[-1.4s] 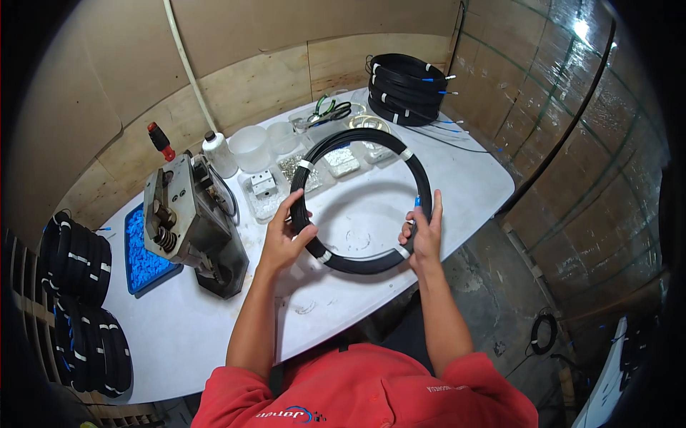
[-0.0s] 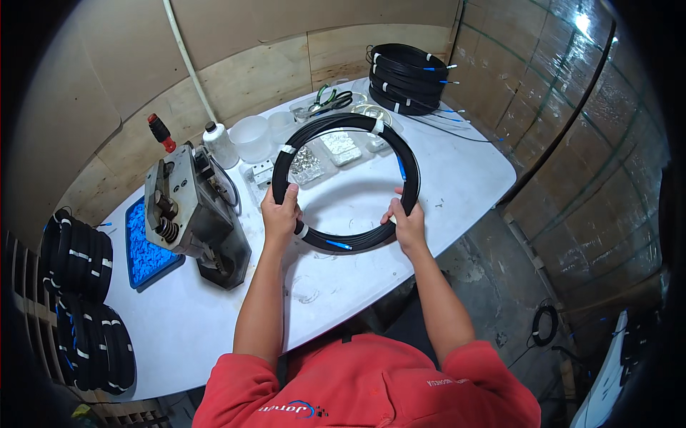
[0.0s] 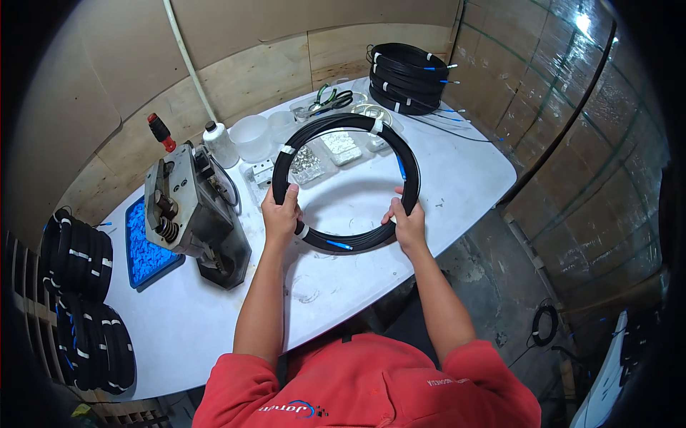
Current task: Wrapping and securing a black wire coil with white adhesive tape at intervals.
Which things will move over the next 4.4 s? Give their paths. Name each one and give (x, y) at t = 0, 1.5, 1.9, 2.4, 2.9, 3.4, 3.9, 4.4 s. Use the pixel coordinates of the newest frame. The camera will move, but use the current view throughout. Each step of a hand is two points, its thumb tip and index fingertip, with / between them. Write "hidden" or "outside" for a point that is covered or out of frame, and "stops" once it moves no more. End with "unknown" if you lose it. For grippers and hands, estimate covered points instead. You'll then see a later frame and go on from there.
black wire coil with white tape: (346, 183) (357, 196) (345, 173) (348, 180) (351, 178) (360, 183) (368, 200) (358, 205)
left hand: (295, 183)/(293, 192) (305, 186)/(301, 182) (283, 184)/(283, 195) (290, 191)/(289, 202) (293, 191)/(292, 203) (292, 192)/(270, 169) (306, 195)/(304, 191) (309, 199)/(302, 199)
right hand: (393, 199)/(392, 191) (421, 183)/(413, 166) (435, 175)/(406, 168) (395, 201)/(405, 186) (407, 196)/(412, 191) (419, 189)/(426, 174) (424, 185)/(427, 154) (425, 169)/(407, 165)

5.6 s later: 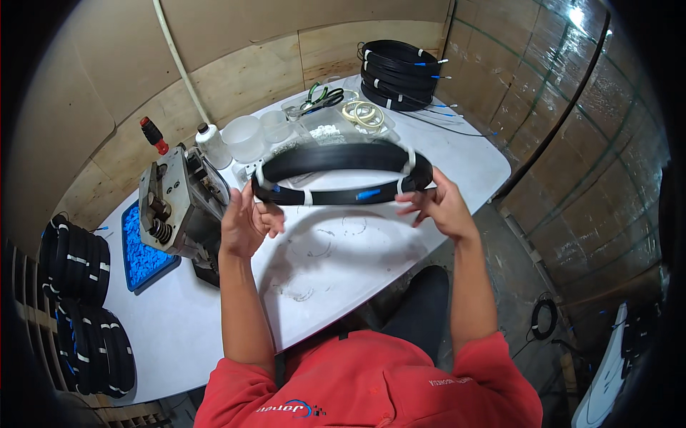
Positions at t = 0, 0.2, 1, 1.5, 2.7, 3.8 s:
black wire coil with white tape: (342, 174) (347, 180) (354, 199) (353, 209) (348, 200) (327, 212)
left hand: (231, 185)/(269, 175) (273, 191)/(280, 192) (282, 179)/(293, 192) (275, 185)/(290, 179) (283, 183)/(289, 197) (250, 214)/(262, 221)
right hand: (411, 192)/(409, 167) (411, 186)/(417, 177) (422, 176)/(416, 181) (435, 175)/(410, 166) (417, 183)/(412, 187) (408, 187)/(396, 174)

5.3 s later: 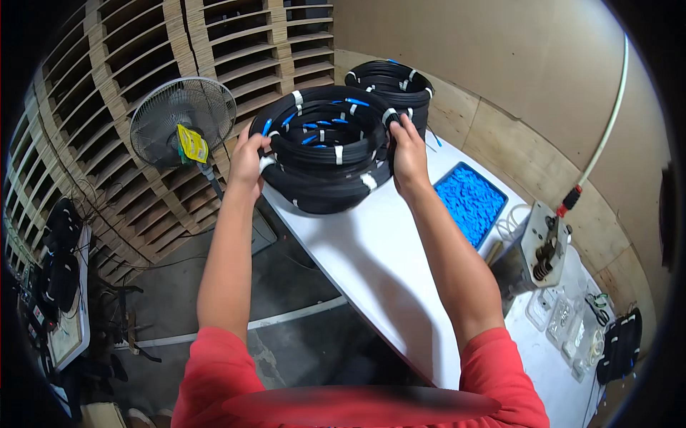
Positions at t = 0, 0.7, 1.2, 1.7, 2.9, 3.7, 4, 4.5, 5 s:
black wire coil with white tape: (324, 128) (324, 117) (321, 121) (322, 119) (344, 117) stops
left hand: (267, 137)/(267, 120) (274, 107)/(279, 110) (273, 114)/(266, 109) (273, 113)/(266, 107) (502, 208)/(516, 190) (601, 379)/(607, 372) (625, 337)/(624, 334) (631, 317)/(622, 314) (634, 325)/(631, 321)
right hand: (391, 123)/(399, 115) (378, 100)/(378, 106) (372, 110)/(378, 106) (374, 113)/(379, 107) (465, 245)/(473, 223) unknown

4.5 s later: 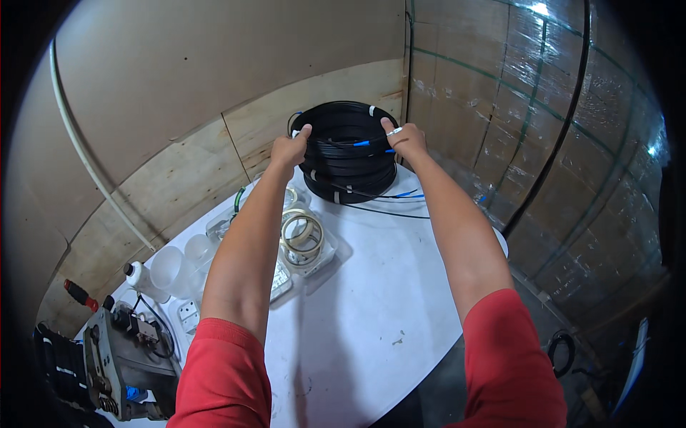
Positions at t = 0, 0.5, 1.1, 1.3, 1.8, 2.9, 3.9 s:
black wire coil with white tape: (345, 126) (350, 116) (318, 149) (294, 226) (290, 383) (301, 372) (291, 370)
left hand: (310, 127)/(301, 144) (319, 127)/(311, 132) (260, 143)/(251, 137) (238, 197)/(232, 174) (284, 355)/(289, 312) (298, 342)/(277, 312) (261, 325)/(243, 311)
right hand: (382, 123)/(399, 134) (389, 129)/(399, 137) (388, 200)/(389, 199) (390, 260)/(396, 256) (375, 321)/(373, 296) (318, 347)/(304, 310) (310, 341)/(272, 310)

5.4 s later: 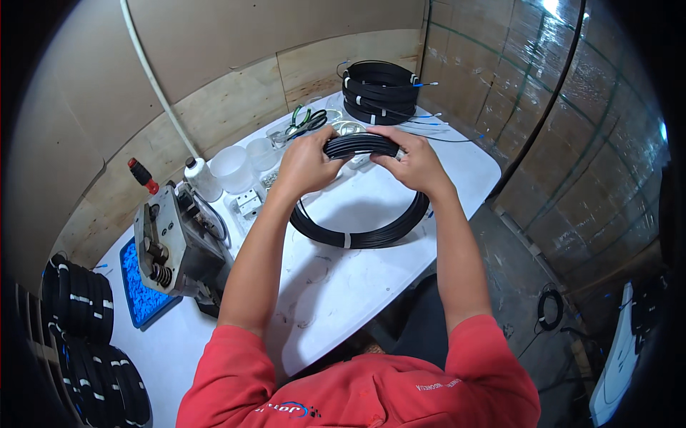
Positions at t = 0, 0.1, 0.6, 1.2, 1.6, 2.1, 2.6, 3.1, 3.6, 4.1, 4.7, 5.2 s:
left hand: (350, 156)/(337, 143) (348, 158)/(337, 145) (340, 162)/(329, 144) (276, 186)/(280, 176) (262, 173)/(268, 156) (286, 185)/(289, 177) (288, 194)/(289, 186) (290, 195)/(288, 183) (274, 180)/(283, 161) (353, 168)/(353, 127) (323, 154)/(323, 143) (322, 156)/(323, 144)
right hand: (374, 160)/(372, 131) (375, 159)/(370, 130) (368, 160)/(361, 130) (379, 153)/(370, 126) (382, 161)/(375, 132) (388, 161)/(381, 133) (383, 158)/(376, 131) (382, 159)/(372, 131) (379, 161)/(366, 131) (364, 163)/(353, 132) (428, 206)/(424, 198) (436, 193)/(439, 169)

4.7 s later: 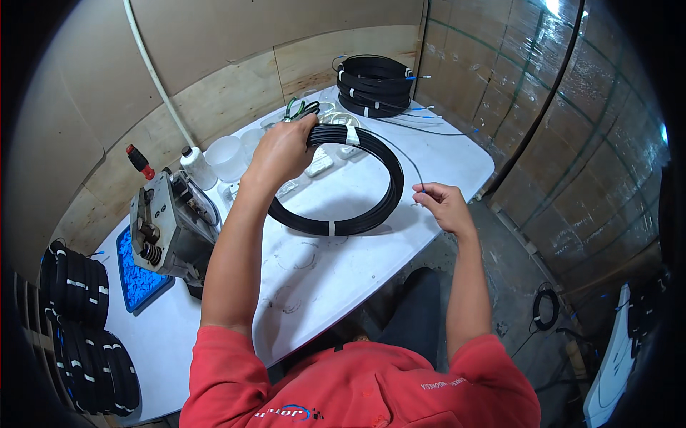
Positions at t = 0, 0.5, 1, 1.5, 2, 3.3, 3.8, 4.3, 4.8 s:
black wire coil with white tape: (333, 180) (333, 181) (337, 180) (339, 180) (335, 183) (348, 235) (348, 232) (354, 240) (349, 243)
left hand: (309, 143)/(309, 132) (308, 145)/(310, 133) (316, 142)/(319, 131) (325, 141)/(325, 132) (335, 150)/(327, 131) (304, 220)/(287, 209) (305, 209)/(288, 203) (311, 205)/(307, 204) (308, 205)/(299, 202)
right hand: (415, 196)/(412, 188) (422, 183)/(426, 160) (426, 173)/(414, 140) (356, 152)/(347, 125) (363, 150)/(346, 124) (374, 201)/(374, 189) (371, 191)/(373, 185) (339, 197)/(336, 186) (334, 198)/(333, 187)

